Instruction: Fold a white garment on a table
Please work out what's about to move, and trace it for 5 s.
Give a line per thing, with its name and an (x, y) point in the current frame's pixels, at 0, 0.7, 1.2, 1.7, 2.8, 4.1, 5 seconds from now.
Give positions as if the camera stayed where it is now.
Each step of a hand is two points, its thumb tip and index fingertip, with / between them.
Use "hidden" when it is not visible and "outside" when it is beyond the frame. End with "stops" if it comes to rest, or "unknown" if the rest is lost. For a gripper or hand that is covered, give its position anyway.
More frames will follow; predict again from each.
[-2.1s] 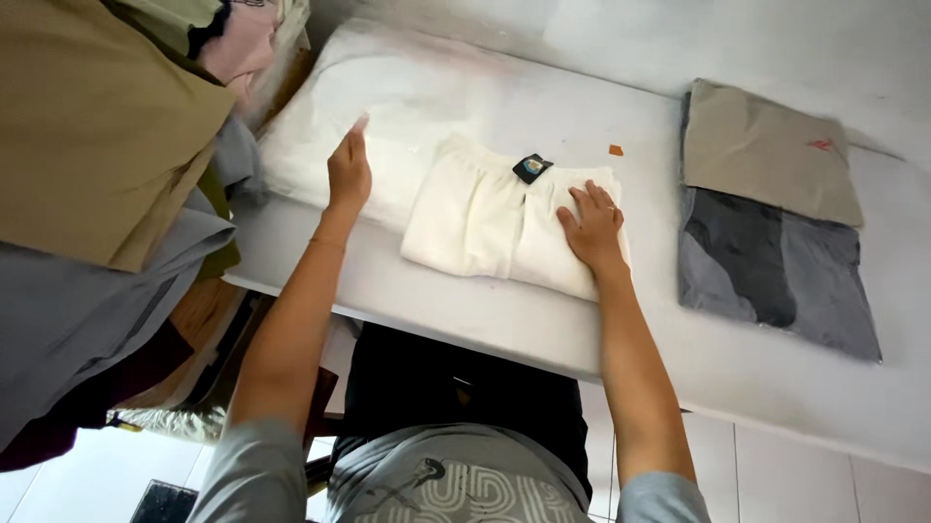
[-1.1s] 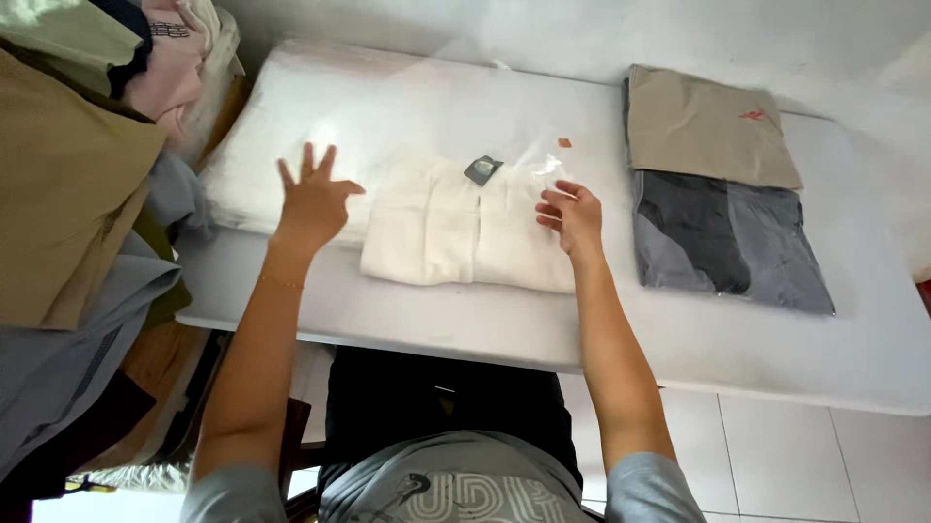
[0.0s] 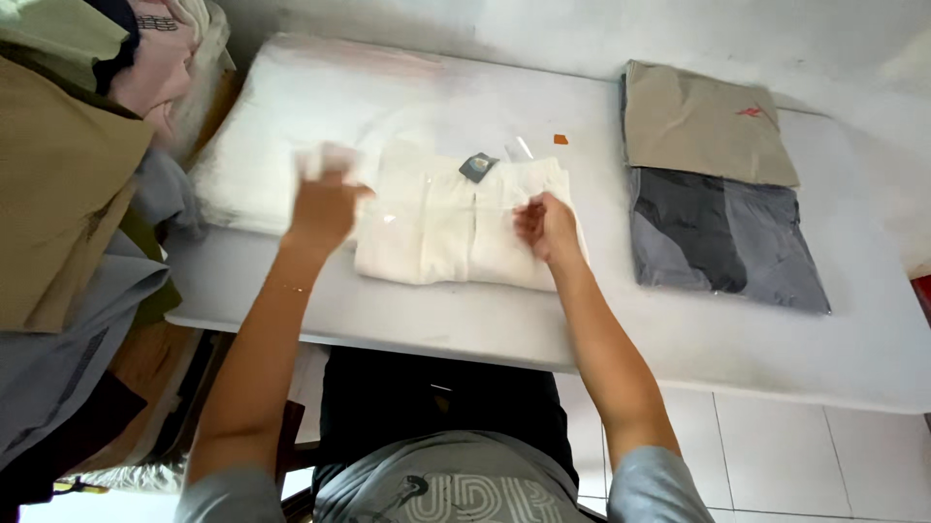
clear plastic bag: (444, 163) (430, 191) (413, 172) (390, 167) (381, 166) (369, 145) (333, 153)
left hand: (353, 197)/(363, 195) (455, 263)/(478, 252) (412, 234)/(430, 226) (457, 246)/(443, 233) (442, 237)/(436, 238) (376, 198)/(362, 149) (400, 230)/(366, 231)
right hand: (527, 199)/(522, 202) (514, 205)/(496, 181) (506, 220)/(511, 223) (485, 237)/(480, 229) (478, 235)/(471, 219) (530, 209)/(573, 195) (551, 220)/(537, 206)

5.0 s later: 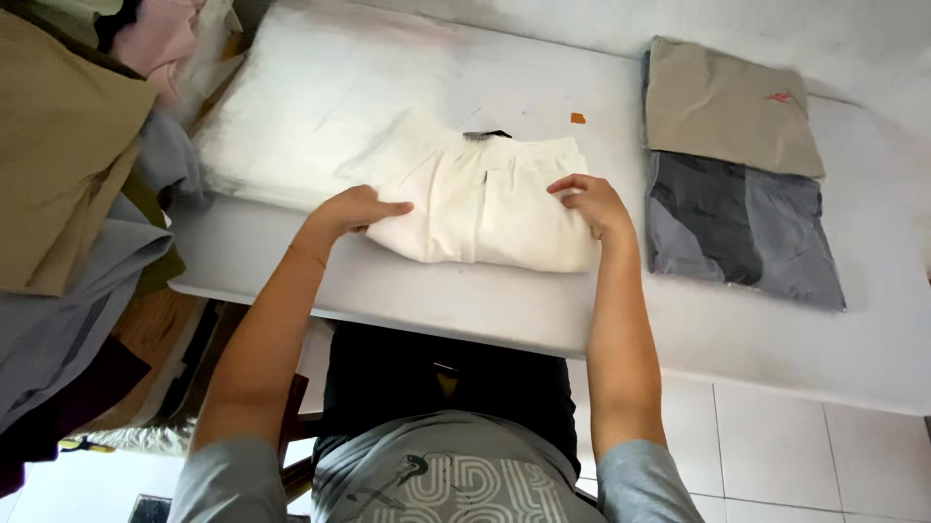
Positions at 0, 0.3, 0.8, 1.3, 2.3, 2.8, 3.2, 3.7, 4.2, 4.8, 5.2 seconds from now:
white folded garment with dark tag: (484, 200) (501, 197) (518, 189) (561, 181) (518, 227) (501, 242) (494, 217) (490, 209) (489, 198) (479, 219) (463, 185)
clear plastic bag: (349, 123) (349, 123) (349, 123) (331, 119) (330, 130) (364, 133) (372, 125) (367, 138) (380, 153) (385, 145) (410, 154)
left hand: (409, 206)/(374, 206) (470, 221)/(451, 192) (496, 228)/(494, 229) (433, 195)/(424, 185) (420, 217)/(422, 203) (413, 180)/(433, 150) (445, 200)/(423, 162) (434, 199)/(433, 226) (465, 264)/(448, 277) (486, 144)/(485, 135) (541, 238)/(579, 215)
right hand: (566, 202)/(552, 188) (547, 189)/(535, 187) (502, 192)/(530, 186) (566, 179)/(583, 164) (512, 228)/(514, 202) (503, 247)/(476, 235) (491, 215)/(491, 201) (494, 199)/(502, 190) (478, 201)/(483, 179) (470, 208)/(464, 211) (473, 199)/(478, 182)

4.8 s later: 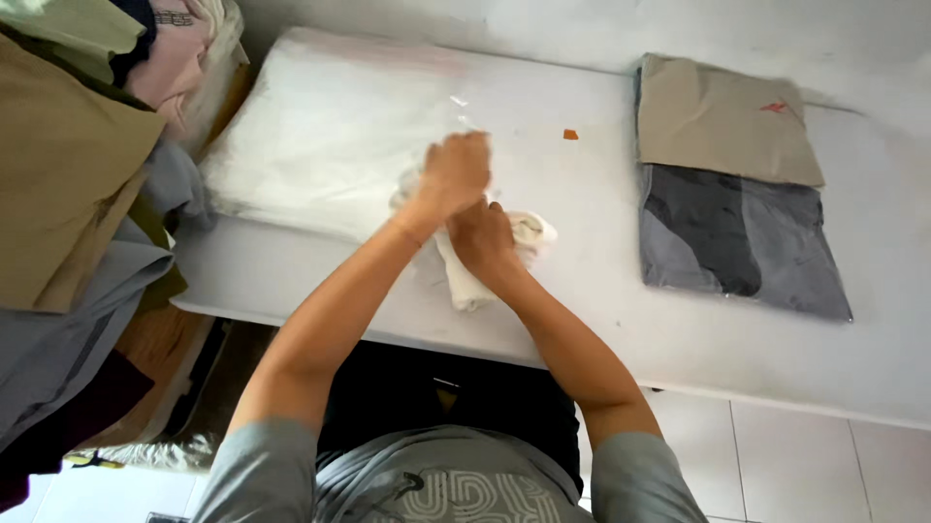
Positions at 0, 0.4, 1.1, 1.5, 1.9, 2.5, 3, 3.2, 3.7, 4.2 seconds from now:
white folded garment with dark tag: (476, 232) (459, 200) (468, 202) (477, 201) (462, 217) (445, 212) (488, 193) (493, 179) (484, 162) (465, 178)
clear plastic bag: (381, 163) (397, 171) (383, 170) (404, 189) (392, 196) (417, 187) (457, 171) (490, 164) (479, 173) (466, 197)
left hand: (480, 159)/(480, 151) (533, 250)/(569, 226) (458, 258)/(439, 251) (503, 307)/(498, 289) (520, 197)/(494, 169) (564, 256)/(568, 237) (457, 261)/(443, 231) (429, 264)/(421, 244) (424, 275)/(414, 267) (426, 262)/(435, 245)
right hand: (466, 222)/(462, 224) (469, 213)/(474, 196) (474, 193)/(481, 171) (457, 207)/(459, 173) (450, 205)/(461, 161) (446, 207)/(459, 157) (477, 193)/(491, 161) (481, 170)/(494, 151) (454, 155)/(473, 131) (505, 168)/(508, 152)

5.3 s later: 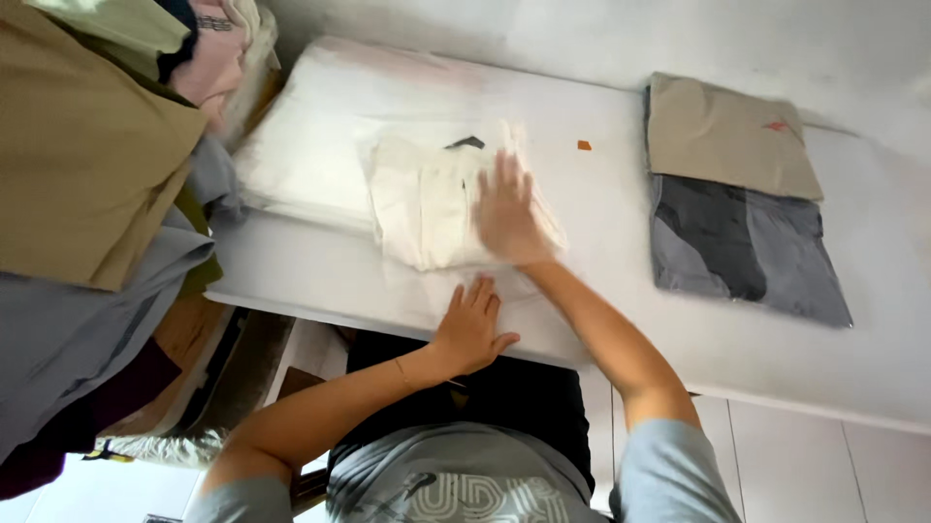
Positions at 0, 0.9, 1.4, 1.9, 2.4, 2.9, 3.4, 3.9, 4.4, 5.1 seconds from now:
white folded garment with dark tag: (458, 200) (453, 185) (452, 184) (455, 184) (456, 183) (456, 186) (457, 187) (448, 178) stops
left hand: (521, 333)/(497, 295) (518, 347)/(511, 302) (506, 297)/(500, 278) (503, 247)/(515, 220) (489, 219)/(489, 217) (507, 322)/(501, 311) (523, 337)/(517, 295) (522, 330)/(516, 294) (478, 245)/(485, 229) (485, 259)/(498, 233)
right hand: (479, 207)/(481, 174) (445, 253)/(453, 201) (467, 212)/(501, 178) (453, 189)/(489, 151) (460, 190)/(488, 160) (448, 200)/(473, 179) (454, 228)/(490, 186) (448, 207)/(482, 161) (436, 184)/(453, 161) (432, 157)/(429, 132)

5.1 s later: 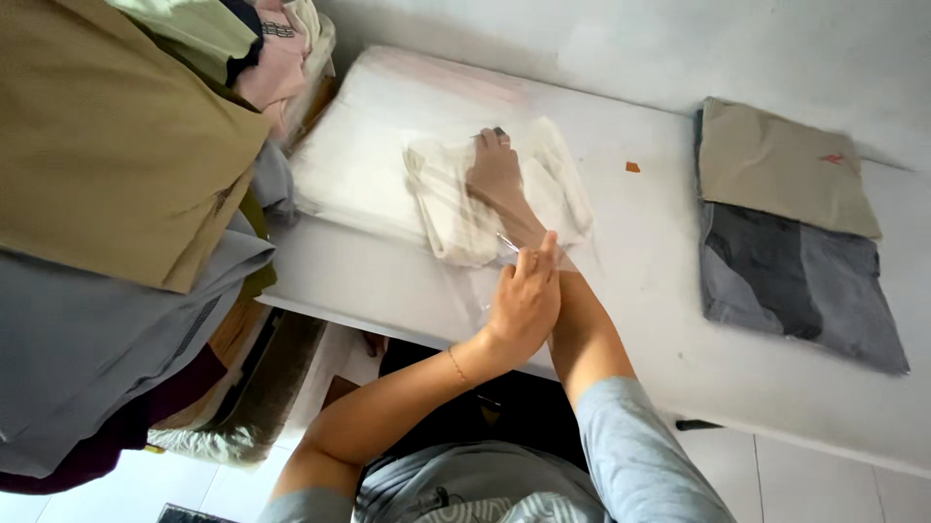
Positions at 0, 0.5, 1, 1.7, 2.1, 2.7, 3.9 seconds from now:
left hand: (534, 280)/(549, 254) (539, 279)/(548, 254) (541, 282)/(550, 251) (541, 273)/(550, 251) (553, 269)/(557, 248) (563, 292)/(568, 268) (538, 284)/(541, 273)
right hand: (478, 170)/(476, 146) (488, 171)/(513, 148) (477, 179)/(494, 149) (470, 198)/(496, 168) (494, 249)/(535, 203) (488, 242)/(540, 195) (509, 234)/(536, 193)

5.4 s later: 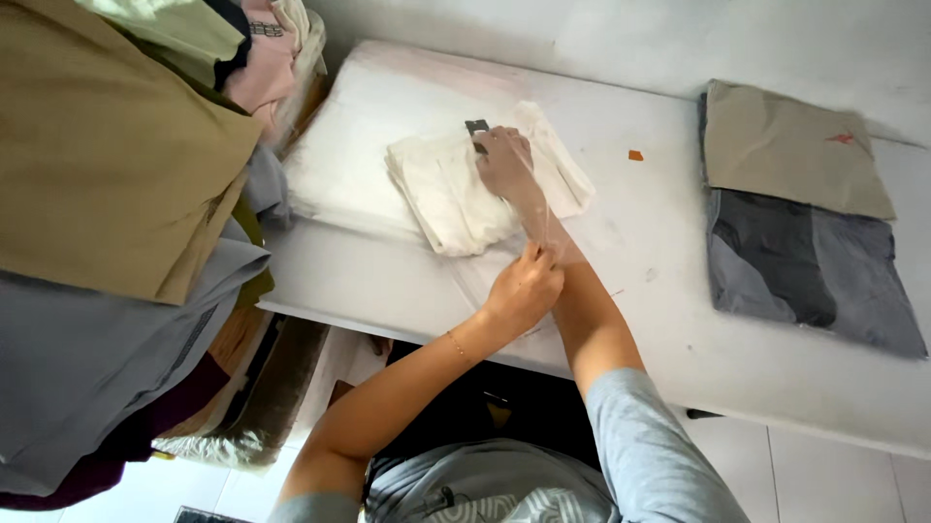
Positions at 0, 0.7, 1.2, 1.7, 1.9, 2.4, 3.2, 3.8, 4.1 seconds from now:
left hand: (543, 269)/(547, 280) (567, 273)/(575, 260) (564, 277)/(570, 267) (561, 270)/(571, 252) (560, 271)/(572, 255) (569, 285)/(585, 264) (589, 356)/(576, 310) (556, 314)/(557, 296) (525, 268)/(539, 240)
right hand: (483, 156)/(475, 139) (445, 193)/(431, 166) (420, 188)/(407, 167) (449, 175)/(477, 130) (450, 176)/(476, 145) (482, 214)/(490, 182) (517, 190)/(549, 159) (512, 201)/(533, 166) (504, 186)/(524, 158)

